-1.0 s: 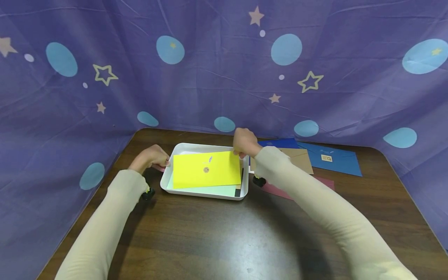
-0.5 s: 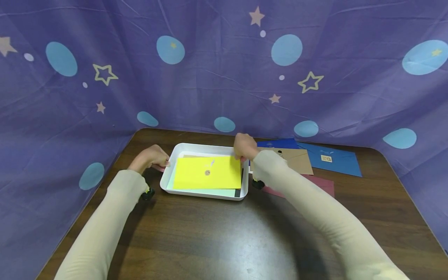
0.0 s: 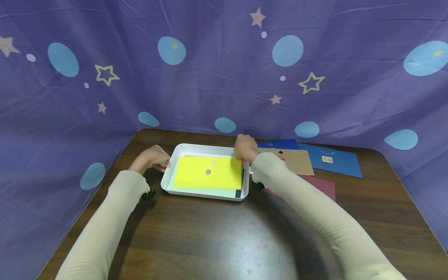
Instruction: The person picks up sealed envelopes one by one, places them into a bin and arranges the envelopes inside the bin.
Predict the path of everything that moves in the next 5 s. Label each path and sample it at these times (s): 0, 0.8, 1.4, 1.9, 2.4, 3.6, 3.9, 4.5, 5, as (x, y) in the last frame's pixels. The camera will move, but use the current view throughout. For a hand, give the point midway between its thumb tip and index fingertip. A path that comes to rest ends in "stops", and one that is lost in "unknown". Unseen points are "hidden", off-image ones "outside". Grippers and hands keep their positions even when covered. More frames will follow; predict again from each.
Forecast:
brown envelope with red sticker: (294, 161) (294, 161) (294, 161) (294, 161) (294, 161) (294, 161) (294, 161) (280, 161) (280, 161)
right hand: (234, 155) (232, 158) (233, 160) (236, 158) (246, 158) (280, 148) (282, 149) (283, 153) (282, 155)

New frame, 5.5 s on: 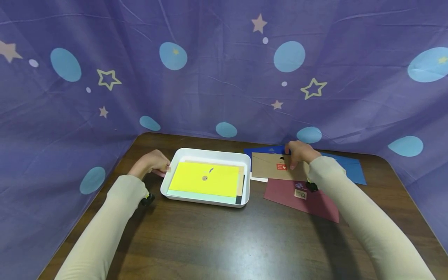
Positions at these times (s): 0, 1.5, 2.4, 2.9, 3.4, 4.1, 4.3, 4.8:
brown envelope with red sticker: (281, 166) (281, 170) (284, 173) (287, 174) (287, 170) (289, 166) (290, 164) (279, 158)
right hand: (283, 160) (285, 162) (293, 162) (295, 163) (295, 159) (298, 155) (299, 151) (288, 147)

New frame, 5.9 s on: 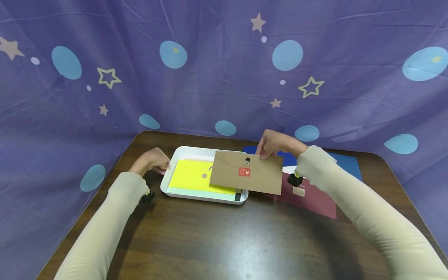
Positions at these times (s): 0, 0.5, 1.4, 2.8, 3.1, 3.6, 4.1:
brown envelope with red sticker: (246, 172) (238, 175) (220, 175) (209, 176) stops
right hand: (254, 157) (245, 159) (229, 160) (218, 162) stops

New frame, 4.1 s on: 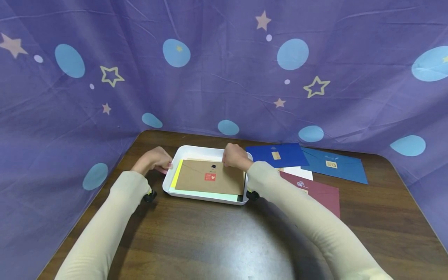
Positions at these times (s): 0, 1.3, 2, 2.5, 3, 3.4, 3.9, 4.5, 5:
maroon envelope: (317, 191) (317, 191) (317, 191) (317, 191) (317, 191) (317, 191) (304, 194) stops
right hand: (221, 164) (231, 161) (266, 163) (289, 172) (304, 182) (310, 188) (314, 191) stops

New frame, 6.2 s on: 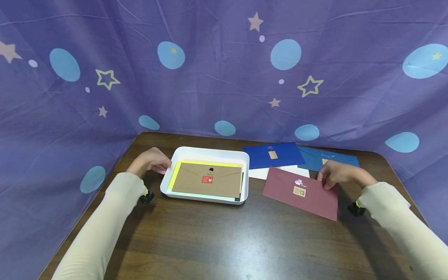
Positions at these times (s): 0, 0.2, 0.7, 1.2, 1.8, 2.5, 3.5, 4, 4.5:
maroon envelope: (301, 193) (300, 192) (302, 192) (300, 190) (300, 185) (277, 170) (252, 177) (246, 180) (234, 180)
right hand: (317, 187) (316, 186) (316, 185) (315, 183) (316, 178) (296, 166) (269, 166) (261, 167) (249, 166)

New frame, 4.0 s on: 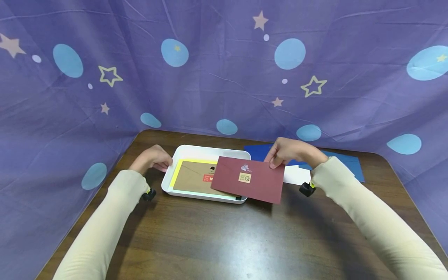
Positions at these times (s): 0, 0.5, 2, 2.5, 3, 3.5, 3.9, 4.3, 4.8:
maroon envelope: (248, 180) (236, 179) (211, 174) (208, 173) (207, 173) (206, 175) stops
right hand: (262, 166) (251, 165) (229, 162) (225, 161) (223, 159) (224, 160) stops

